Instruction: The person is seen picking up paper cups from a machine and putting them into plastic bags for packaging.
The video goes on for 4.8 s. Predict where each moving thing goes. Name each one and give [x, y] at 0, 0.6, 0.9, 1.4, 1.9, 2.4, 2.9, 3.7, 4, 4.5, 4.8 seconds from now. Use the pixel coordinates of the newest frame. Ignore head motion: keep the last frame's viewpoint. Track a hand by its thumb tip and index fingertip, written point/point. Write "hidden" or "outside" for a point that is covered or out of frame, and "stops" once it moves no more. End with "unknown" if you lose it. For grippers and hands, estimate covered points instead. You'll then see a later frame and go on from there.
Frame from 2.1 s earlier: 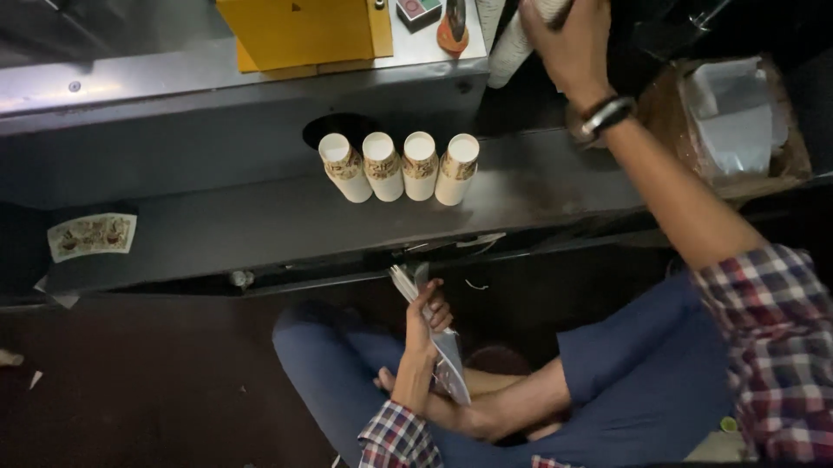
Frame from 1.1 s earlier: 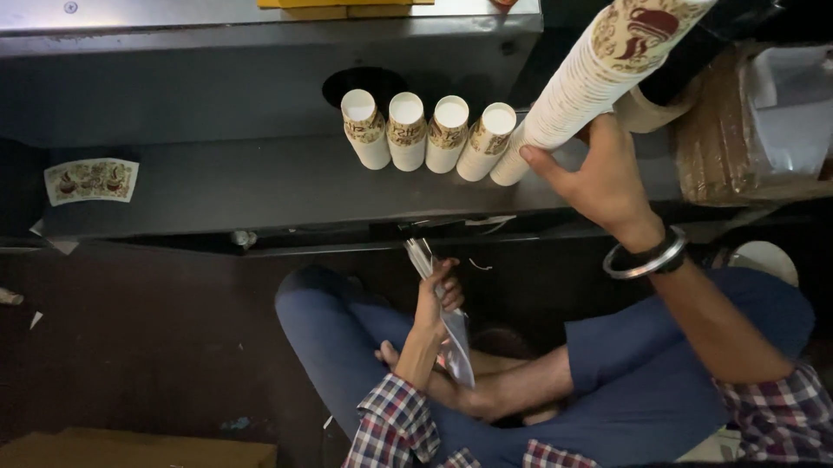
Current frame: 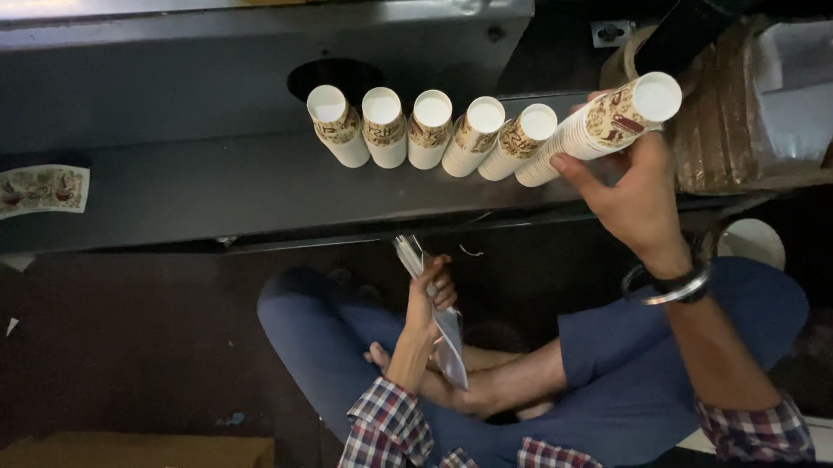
tall stack of paper cups: [605, 126] [622, 107] [677, 86] [586, 70] [565, 58] stops
bundle of clear plastic bags: [435, 308] [435, 308] [436, 310] [442, 317] [494, 310] [485, 287] [478, 293] [468, 307] [465, 319] [481, 272] [532, 226]
clear plastic bag: hidden hidden hidden hidden hidden [532, 271] [502, 307] [505, 339] [494, 348] [537, 282] [575, 172]
left hand: [437, 264]/[446, 260] [434, 262]/[445, 259] [435, 264]/[444, 260] [439, 272]/[449, 267] [522, 305]/[505, 242] [514, 276]/[513, 281] [512, 273]/[516, 274] [495, 298]/[498, 300] [501, 306]/[495, 312] [517, 261]/[519, 260] [538, 167]/[540, 162]
right hand: [556, 163]/[590, 104] [565, 148]/[598, 82] [616, 122]/[681, 76] [575, 95]/[614, 45] [519, 299]/[519, 290] [564, 266]/[557, 273] [543, 268]/[529, 259] [551, 274]/[536, 280] [522, 304]/[516, 323] [578, 237]/[574, 236] [574, 95]/[572, 85]

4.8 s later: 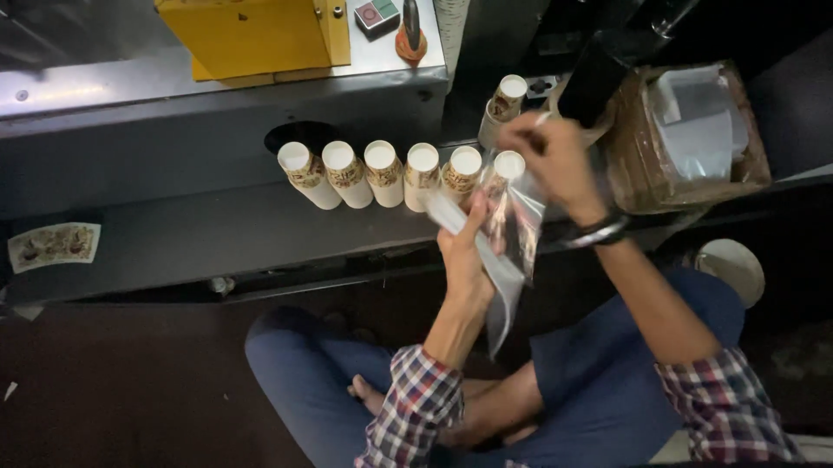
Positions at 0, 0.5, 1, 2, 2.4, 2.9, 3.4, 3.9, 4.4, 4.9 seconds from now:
short stack of paper cups: [502, 182] [444, 417] [462, 400] hidden hidden hidden hidden hidden hidden hidden
short stack of paper cups: [459, 175] [459, 175] [459, 175] [459, 175] [459, 175] [459, 175] [459, 175] [459, 175] [469, 216] [458, 427]
bundle of clear plastic bags: [482, 257] [453, 334] [432, 377] [423, 364] [408, 355] [425, 336] [408, 335] [411, 301] [448, 282] [432, 359]
clear plastic bag: [514, 208] [447, 414] [462, 398] hidden hidden hidden hidden hidden hidden hidden
clear plastic bag: hidden hidden hidden hidden [460, 339] [429, 389] [436, 369] [468, 344] [474, 209] [460, 421]
left hand: [479, 205]/[484, 201] [486, 332]/[486, 334] [459, 348]/[460, 336] [457, 362]/[430, 315] [439, 344]/[443, 344] [453, 330]/[455, 330] [447, 335]/[446, 345] [454, 303]/[459, 303] [446, 239]/[447, 237] [462, 355]/[461, 349]
right hand: [504, 144]/[502, 136] [473, 362]/[462, 359] [468, 358]/[459, 313] [447, 354]/[446, 341] [468, 321]/[465, 323] [459, 327]/[444, 309] [469, 322]/[472, 345] [486, 281]/[481, 287] [463, 209]/[460, 191] [458, 386]/[453, 403]

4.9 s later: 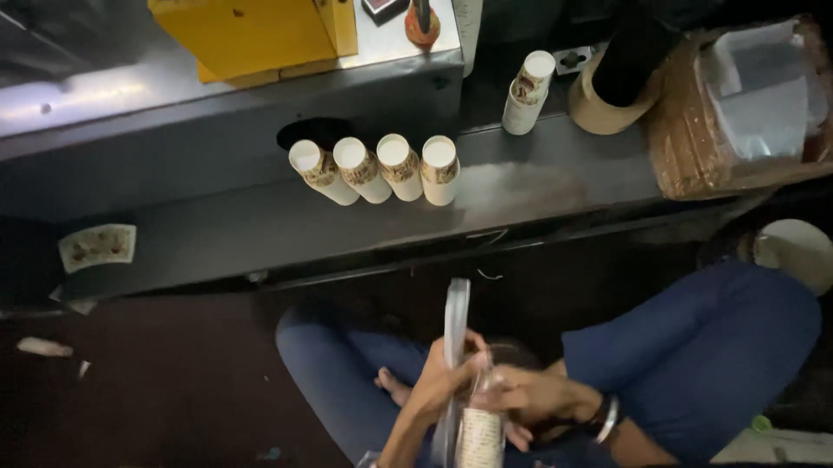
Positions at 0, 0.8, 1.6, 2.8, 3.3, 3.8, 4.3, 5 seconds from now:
short stack of paper cups: [480, 429] [401, 367] hidden hidden hidden hidden hidden hidden
short stack of paper cups: [440, 170] [440, 170] [440, 170] [440, 170] [440, 170] [440, 170] [475, 211] [499, 392]
bundle of clear plastic bags: [453, 358] [426, 369] [457, 367] [452, 345] [429, 330] [417, 302] [449, 287] [465, 357]
clear plastic bag: [482, 423] [403, 365] hidden hidden hidden hidden hidden hidden
clear plastic bag: hidden hidden [485, 318] [475, 375] [457, 376] [466, 323] [493, 183] [500, 382]
left hand: [485, 355]/[483, 348] [443, 340]/[438, 331] [487, 347]/[487, 346] [466, 324]/[472, 322] [459, 323]/[460, 330] [444, 288]/[447, 284] [441, 239]/[443, 237] [502, 349]/[502, 341]
right hand: [480, 386]/[475, 404] [448, 350]/[444, 330] [476, 324]/[488, 270] [476, 312]/[459, 309] [484, 317]/[489, 338] [476, 277]/[470, 279] [458, 217]/[458, 197] [522, 305]/[505, 307]

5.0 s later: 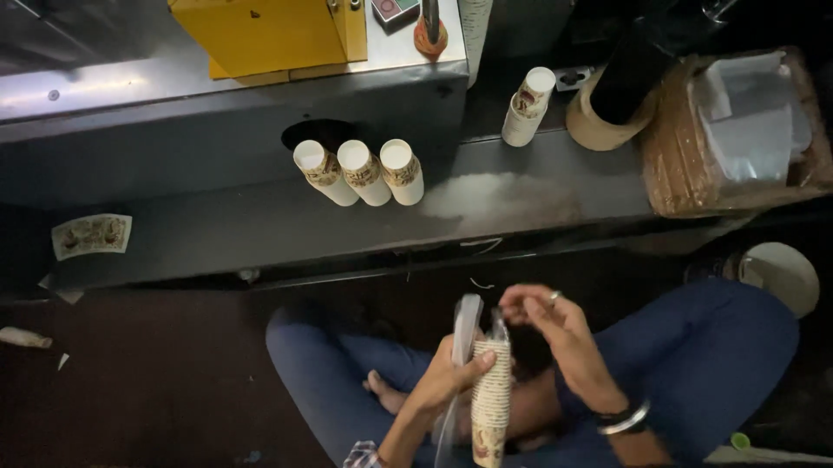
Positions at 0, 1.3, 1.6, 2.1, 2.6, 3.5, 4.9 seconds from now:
short stack of paper cups: [402, 172] [402, 172] [402, 172] [402, 172] [402, 172] [402, 172] [478, 390]
bundle of clear plastic bags: [458, 364] [466, 353] [469, 352] [460, 355] [443, 361] [430, 383] [423, 370]
clear plastic bag: hidden [492, 317] [505, 320] [400, 349] [414, 334] [455, 373] [475, 381]
left hand: [496, 358]/[496, 349] [491, 350]/[480, 315] [490, 341]/[493, 339] [480, 322]/[486, 318] [469, 329]/[477, 329] [459, 388]/[466, 377] [446, 348]/[453, 349]
right hand: [517, 315]/[500, 316] [497, 330]/[502, 335] [513, 316]/[520, 304] [490, 319]/[479, 294] [478, 325]/[467, 298] [474, 384]/[466, 375] [471, 303]/[457, 291]

